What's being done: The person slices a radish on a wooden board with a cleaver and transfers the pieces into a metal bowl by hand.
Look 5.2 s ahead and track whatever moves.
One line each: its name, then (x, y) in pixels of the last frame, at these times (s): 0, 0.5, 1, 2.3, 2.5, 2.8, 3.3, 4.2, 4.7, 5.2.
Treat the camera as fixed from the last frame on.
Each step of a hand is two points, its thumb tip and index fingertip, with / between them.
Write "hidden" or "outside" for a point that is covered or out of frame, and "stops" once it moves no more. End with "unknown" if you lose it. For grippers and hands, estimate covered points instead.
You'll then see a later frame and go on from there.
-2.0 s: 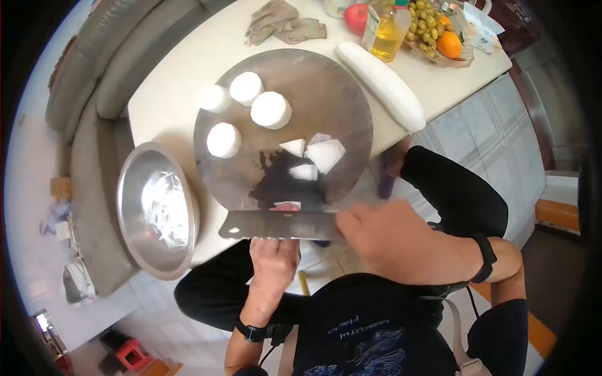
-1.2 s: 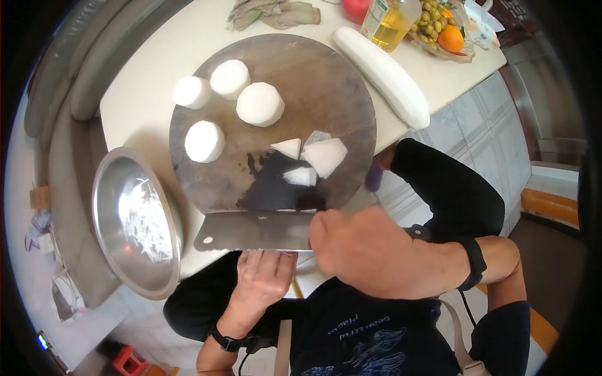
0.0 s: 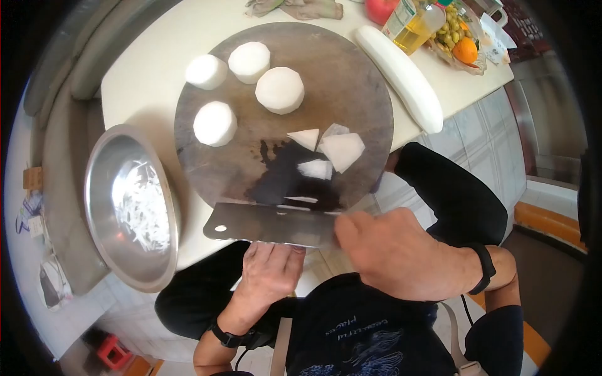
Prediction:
steel cleaver with black handle: (271, 226) (270, 226) (263, 209) (285, 177) (293, 213) (292, 217) (276, 174) (319, 136) (331, 131) (333, 141)
small bunch of thin radish strips: (295, 206) (295, 206) (295, 206) (295, 206) (295, 206) (295, 206) (295, 206) (302, 203) (141, 215) hidden
left hand: (294, 248)/(300, 236) (290, 244)/(297, 235) (294, 243)/(300, 226) (301, 232)/(306, 222) (302, 232)/(303, 224) (299, 234)/(301, 224) (297, 224)/(297, 208) (291, 212)/(303, 186) (147, 215)/(144, 204) (250, 234)/(242, 218)
right hand: (369, 252)/(356, 232) (361, 253)/(357, 237) (350, 241)/(348, 226) (367, 221)/(376, 213) (372, 243)/(375, 238) (373, 247)/(375, 242) (355, 226)/(365, 218) (393, 200)/(393, 192) (406, 204)/(409, 199) (399, 201)/(401, 200)

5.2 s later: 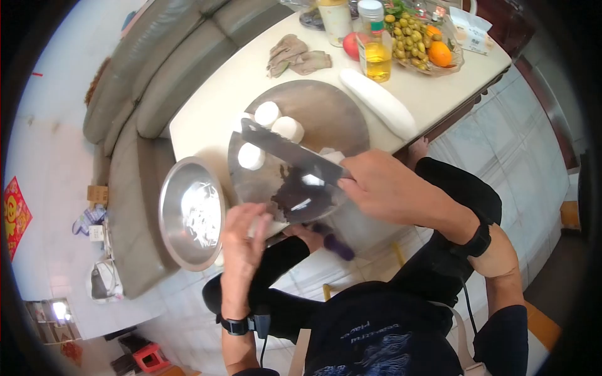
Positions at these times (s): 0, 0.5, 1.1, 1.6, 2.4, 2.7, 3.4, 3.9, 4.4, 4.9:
steel cleaver with black handle: (293, 153) (301, 153) (301, 153) (304, 143) (313, 166) (307, 178) (306, 190) (312, 189) (309, 192) (310, 199)
small stack of oblong radish slices: (313, 180) (313, 180) (313, 180) (313, 180) (309, 201) (310, 200) (311, 196) (310, 203) (304, 204) (309, 207)
left hand: (266, 218)/(261, 208) (309, 224)/(309, 214) (250, 218)/(249, 216) (212, 205)/(207, 203) (309, 208)/(308, 195) (310, 209)/(307, 193) (311, 201)/(302, 192) (306, 212)/(306, 200) (307, 220)/(307, 208) (308, 222)/(306, 205)
right hand: (347, 185)/(355, 187) (359, 195)/(369, 194) (357, 193)/(365, 190) (358, 182)/(367, 184) (364, 195)/(372, 191) (363, 206)/(369, 201) (356, 217)/(362, 211) (357, 215)/(362, 208) (361, 215)/(365, 208) (367, 223)/(366, 212)

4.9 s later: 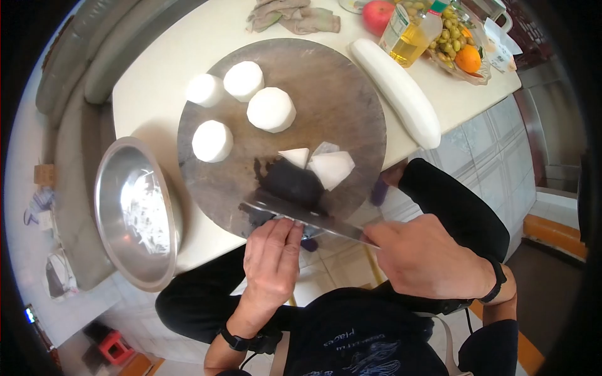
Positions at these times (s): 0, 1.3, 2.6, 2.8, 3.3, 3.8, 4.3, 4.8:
steel cleaver with black handle: (303, 218) (293, 233) (296, 212) (299, 219) (319, 222) (302, 237) (282, 232) (270, 240)
small stack of oblong radish slices: (293, 221) (282, 211) (278, 223) (278, 221) (278, 217) (277, 214) (280, 208) (280, 208)
left hand: (293, 242)/(294, 224) (285, 252)/(286, 241) (293, 253)/(293, 235) (290, 253)/(292, 236) (284, 248)/(282, 234) (288, 253)/(290, 241) (289, 258)/(293, 241) (297, 256)/(293, 240)
right hand: (382, 260)/(382, 246) (375, 237)/(370, 218) (377, 227)/(370, 214) (385, 231)/(377, 217) (411, 224)/(384, 208) (385, 235)/(374, 213) (374, 235)/(349, 213) (355, 246)/(344, 224)

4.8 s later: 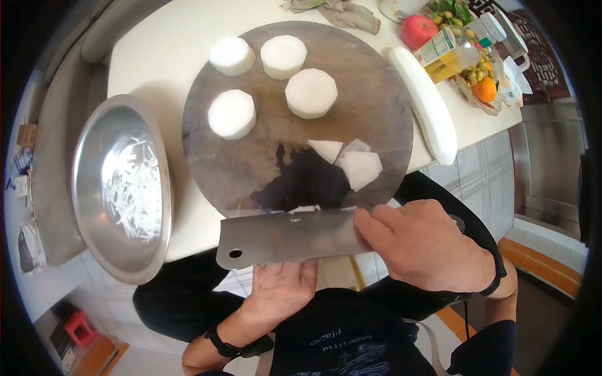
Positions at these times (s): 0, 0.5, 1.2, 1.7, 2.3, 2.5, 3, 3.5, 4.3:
steel cleaver with black handle: (290, 237) (280, 231) (284, 237) (282, 233) (277, 216) (295, 210) (297, 221) (292, 231) (259, 232)
left hand: (306, 256)/(306, 238) (301, 254)/(309, 240) (301, 259)/(307, 244) (298, 254)/(306, 239) (300, 250)/(306, 229) (299, 252)/(306, 226) (298, 246)/(302, 229) (297, 253)/(305, 233) (298, 255)/(307, 230)
right hand: (381, 250)/(376, 227) (377, 249)/(374, 228) (376, 256)/(374, 235) (377, 253)/(377, 237) (367, 238)/(365, 228) (378, 233)/(375, 226) (388, 243)/(378, 233) (383, 254)/(379, 239) (358, 248)/(349, 238)

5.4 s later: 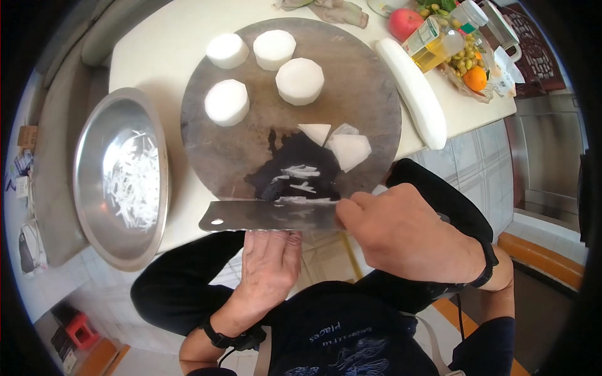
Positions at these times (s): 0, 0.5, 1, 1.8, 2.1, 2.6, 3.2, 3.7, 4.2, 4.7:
steel cleaver with black handle: (271, 215) (277, 116) (324, 126) (341, 231) (347, 273) (318, 235) (328, 255) (404, 222) (439, 158) (457, 88)
small stack of oblong radish slices: (299, 181) (299, 181) (299, 181) (295, 193) (292, 200) (283, 207) (276, 222) (119, 190) hidden hidden
left hand: (289, 238)/(294, 219) (238, 201)/(238, 171) (229, 183)/(261, 163) (273, 209)/(286, 208) (274, 209)/(288, 203) (263, 211)/(279, 206) (258, 229)/(270, 218) (100, 211)/(96, 188) (111, 157)/(106, 142) (277, 124)/(285, 101)
right hand: (364, 231)/(357, 220) (337, 184)/(353, 194) (344, 206)/(350, 219) (399, 273)/(405, 273) (387, 295)/(386, 291) (385, 269)/(380, 262) (371, 297)/(379, 306) (414, 278)/(413, 285) (450, 228)/(447, 240) (462, 155)/(456, 161)

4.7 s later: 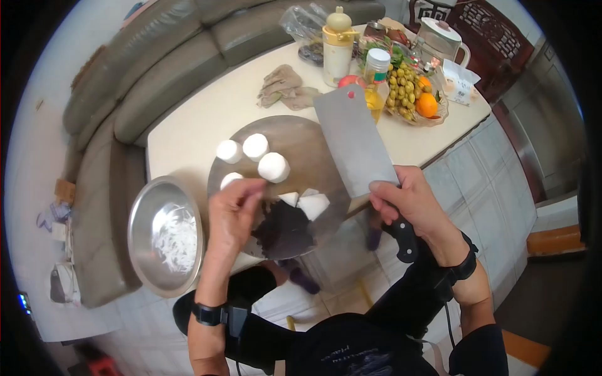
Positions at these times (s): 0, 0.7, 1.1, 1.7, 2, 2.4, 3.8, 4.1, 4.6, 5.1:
steel cleaver with black handle: (355, 141) (322, 187) (302, 221) (292, 249) (292, 252) (285, 250) (279, 247) (272, 241) (286, 255) (278, 250)
triangular radish wedge: (290, 198) (294, 238) (287, 242) (285, 246) (285, 253) (287, 255) (287, 252) (289, 246) (286, 252) (286, 251)
left hand: (258, 198)/(259, 184) (296, 243)/(301, 229) (291, 256)/(287, 243) (284, 264)/(284, 252) (287, 275)/(283, 262) (285, 274)/(286, 261) (285, 272)/(285, 260) (279, 264)/(286, 256) (288, 274)/(284, 260) (286, 269)/(285, 260)
right hand: (373, 186)/(372, 192) (360, 230)/(367, 239) (347, 253)/(348, 247) (349, 272)/(348, 259) (348, 269)/(351, 255) (342, 267)/(346, 252) (334, 268)/(341, 254) (328, 265)/(328, 250) (340, 279)/(345, 263) (333, 273)/(338, 259)

